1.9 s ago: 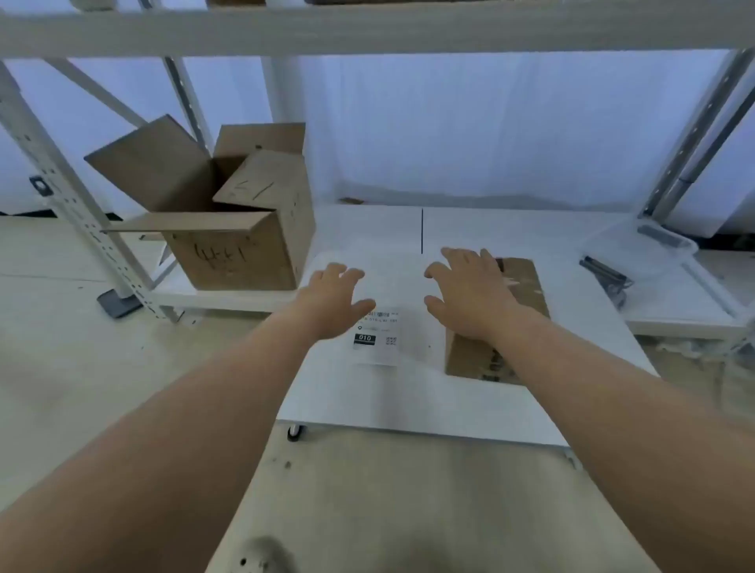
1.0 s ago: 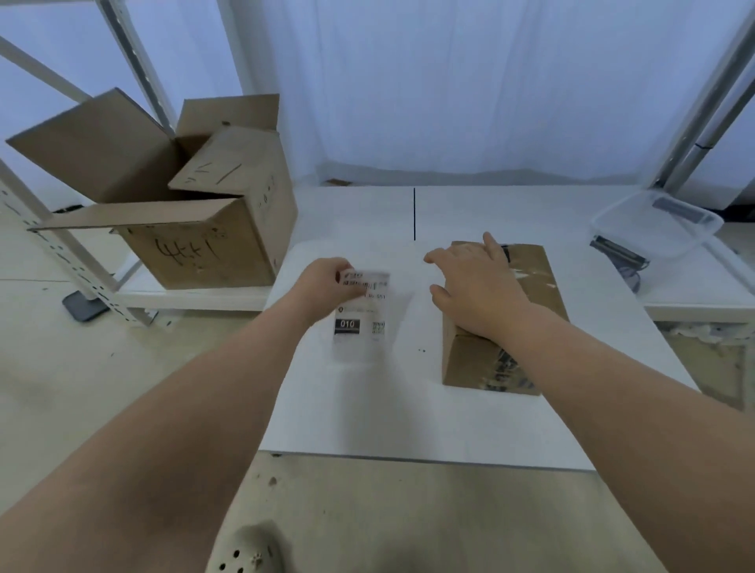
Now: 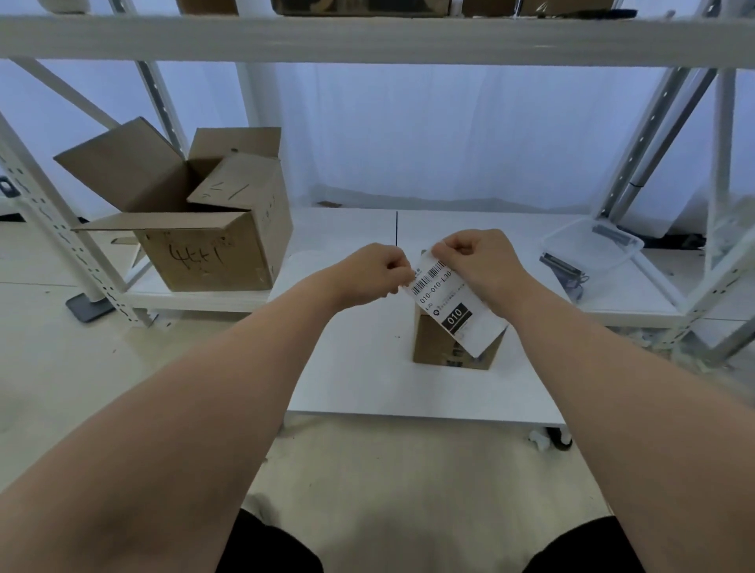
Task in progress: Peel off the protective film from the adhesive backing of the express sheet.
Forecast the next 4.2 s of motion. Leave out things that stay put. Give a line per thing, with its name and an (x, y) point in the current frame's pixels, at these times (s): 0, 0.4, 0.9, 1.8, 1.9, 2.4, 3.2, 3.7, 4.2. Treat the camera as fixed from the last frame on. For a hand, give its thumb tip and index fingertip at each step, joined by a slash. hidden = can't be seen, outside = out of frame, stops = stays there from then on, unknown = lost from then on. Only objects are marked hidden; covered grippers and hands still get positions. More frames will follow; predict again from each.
white printed shipping label: (454, 304) (429, 273) (387, 287) (401, 292) (392, 283) (387, 268) (382, 270) (376, 273) (378, 284)
left hand: (415, 270)/(406, 281) (396, 249)/(383, 270) (393, 251)/(400, 256) (397, 246)/(398, 255) (397, 242)/(398, 250) (402, 245)/(404, 252) (401, 244)/(406, 250) (398, 236)/(405, 248) (408, 246)/(401, 259)
right hand: (432, 246)/(431, 256) (436, 236)/(439, 234) (399, 245)/(397, 250) (403, 248)/(403, 257) (404, 246)/(402, 255) (401, 239)/(403, 251) (404, 236)/(404, 248) (402, 235)/(404, 245) (407, 247)/(401, 251)

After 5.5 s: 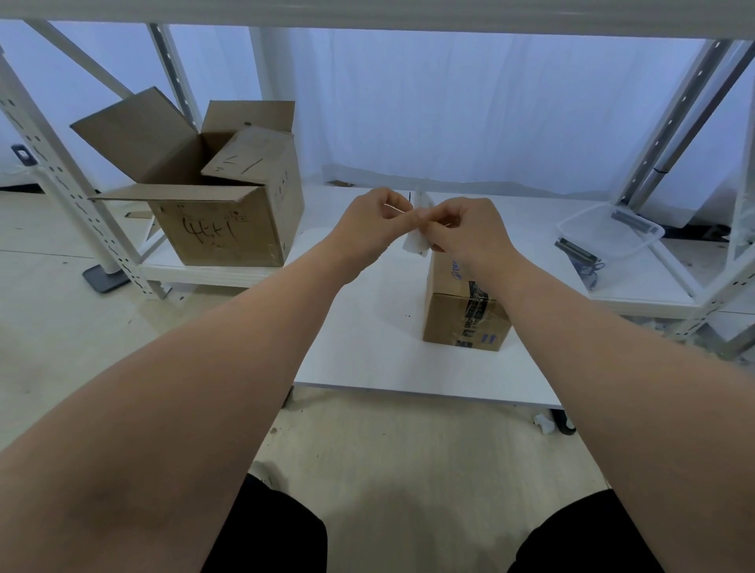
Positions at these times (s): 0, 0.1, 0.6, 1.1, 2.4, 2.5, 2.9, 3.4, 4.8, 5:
white printed shipping label: (418, 230) (417, 231) (417, 232) (416, 228) (421, 235) (424, 233) (411, 285) (429, 267) (413, 242) (414, 236)
left hand: (431, 209)/(415, 216) (423, 215)/(414, 221) (415, 218)/(409, 222) (418, 210)/(414, 217) (423, 198)/(405, 186) (420, 204)/(414, 199) (427, 236)/(423, 228) (414, 225)/(418, 214) (419, 210)/(414, 217) (418, 210)/(412, 214)
right hand: (420, 220)/(417, 223) (419, 222)/(416, 223) (422, 211)/(422, 214) (414, 209)/(416, 213) (419, 210)/(425, 209) (423, 209)/(430, 207) (425, 231)/(423, 218) (419, 222)/(424, 204) (414, 206)/(414, 216) (425, 209)/(422, 214)

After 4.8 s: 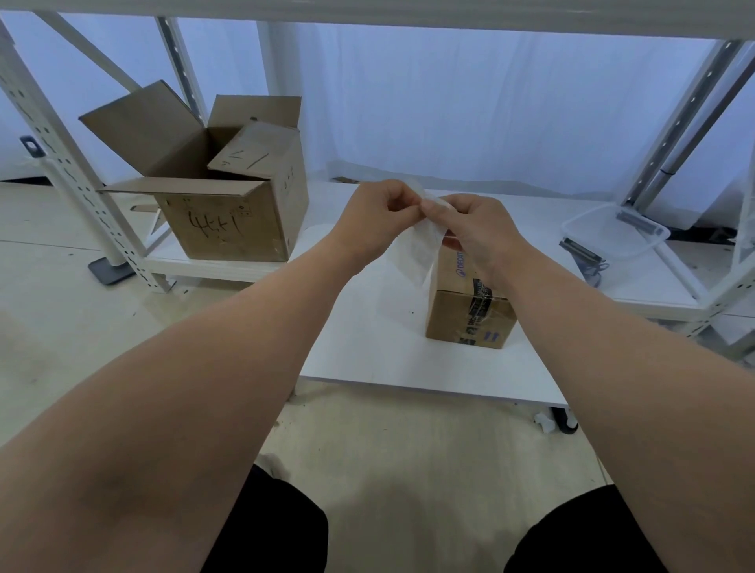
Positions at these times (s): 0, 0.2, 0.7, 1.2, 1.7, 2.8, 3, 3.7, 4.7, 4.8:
white printed shipping label: (419, 239) (419, 233) (420, 239) (423, 238) (429, 236) (419, 238) (420, 245) (424, 251) (432, 207) (437, 208)
left hand: (425, 207)/(420, 214) (424, 207)/(419, 211) (420, 230)/(410, 228) (423, 227)/(417, 234) (421, 230)/(419, 231) (430, 221)/(427, 224) (424, 220)/(423, 225) (432, 220)/(421, 220) (430, 217)/(399, 189) (423, 208)/(402, 196)
right hand: (420, 202)/(420, 212) (431, 206)/(428, 211) (428, 221)/(430, 230) (427, 228)/(427, 229) (433, 215)/(432, 222) (424, 220)/(426, 219) (426, 220)/(427, 221) (422, 218)/(421, 215) (437, 205)/(441, 198) (439, 207)/(443, 202)

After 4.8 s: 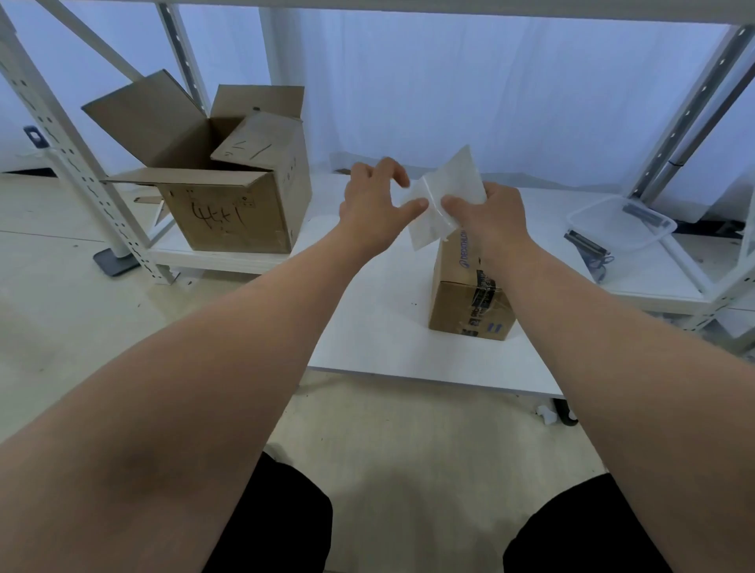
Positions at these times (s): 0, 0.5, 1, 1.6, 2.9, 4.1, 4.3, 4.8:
white printed shipping label: (441, 197) (431, 200) (434, 192) (429, 195) (448, 188) (439, 177) (434, 184) (430, 193)
left hand: (427, 197)/(406, 185) (428, 194)/(411, 197) (419, 196)/(413, 201) (412, 197)/(391, 194) (429, 191)/(418, 200) (394, 187)/(402, 197) (399, 184)/(396, 197) (386, 200)/(382, 206)
right hand: (443, 196)/(447, 191) (421, 203)/(420, 212) (436, 187)/(433, 192) (440, 192)/(439, 193) (448, 191)/(442, 185) (437, 203)/(437, 188) (432, 208)/(429, 196) (435, 210)/(457, 184)

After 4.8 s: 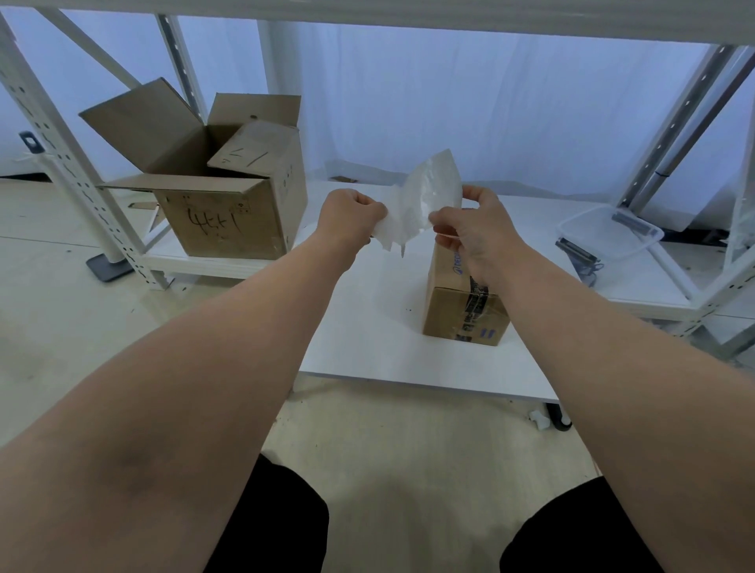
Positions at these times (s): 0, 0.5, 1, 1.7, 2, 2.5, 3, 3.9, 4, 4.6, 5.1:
white printed shipping label: (425, 201) (418, 217) (417, 235) (413, 231) (420, 243) (430, 246) (424, 245) (422, 253) (420, 246) (444, 243) (432, 221)
translucent backing film: hidden hidden hidden hidden hidden hidden hidden (395, 248) (394, 244) (409, 231) (396, 204)
left hand: (381, 208)/(378, 213) (377, 214)/(375, 215) (372, 207)/(372, 201) (397, 212)/(394, 214) (404, 206)/(402, 202) (428, 225)/(406, 218) (409, 211)/(407, 217) (411, 209)/(411, 213) (403, 205)/(401, 209) (398, 217)/(397, 207) (379, 180)/(372, 161)
right hand: (430, 217)/(450, 193) (427, 193)/(439, 197) (425, 240)/(428, 208) (416, 217)/(416, 226) (425, 227)/(427, 220) (434, 235)/(417, 211) (435, 242)/(410, 213) (430, 227)/(427, 224) (437, 226)/(431, 222) (454, 215)/(448, 206) (452, 207)/(453, 198)

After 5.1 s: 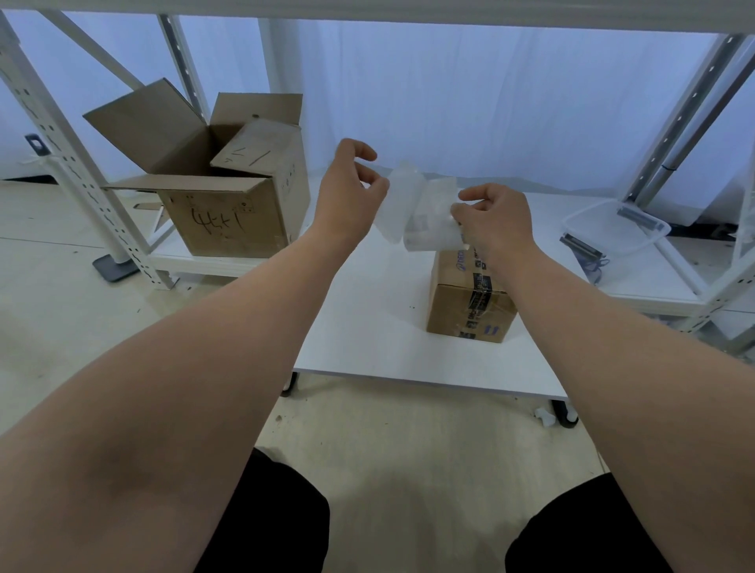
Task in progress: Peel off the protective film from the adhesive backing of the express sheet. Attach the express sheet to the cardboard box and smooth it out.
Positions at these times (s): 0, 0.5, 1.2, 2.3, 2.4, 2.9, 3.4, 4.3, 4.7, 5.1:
white printed shipping label: (434, 217) (448, 204) (460, 179) (432, 218) (427, 222) (415, 213) (435, 214) (485, 224) (444, 238) (457, 228)
translucent backing film: (398, 201) (406, 199) (409, 202) (381, 256) (377, 263) (373, 269) (377, 272) hidden hidden hidden
small taped cardboard box: (470, 291) (470, 291) (470, 291) (470, 291) (470, 291) (470, 291) (470, 291) (464, 282) (437, 303) (436, 302)
left hand: (381, 177)/(373, 158) (385, 195)/(387, 186) (390, 200)/(391, 202) (357, 251)/(367, 249) (356, 250)/(362, 250) (349, 273)/(360, 266) (352, 251)/(357, 259) (447, 249)/(432, 258) (421, 276)/(396, 266) (411, 237)/(413, 235)
right hand: (454, 204)/(455, 194) (475, 190)/(468, 189) (471, 208)/(471, 194) (454, 208)/(457, 221) (448, 211)/(448, 223) (434, 208)/(436, 216) (453, 207)/(455, 219) (498, 243)/(496, 245) (463, 246)/(461, 257) (474, 235)/(485, 242)

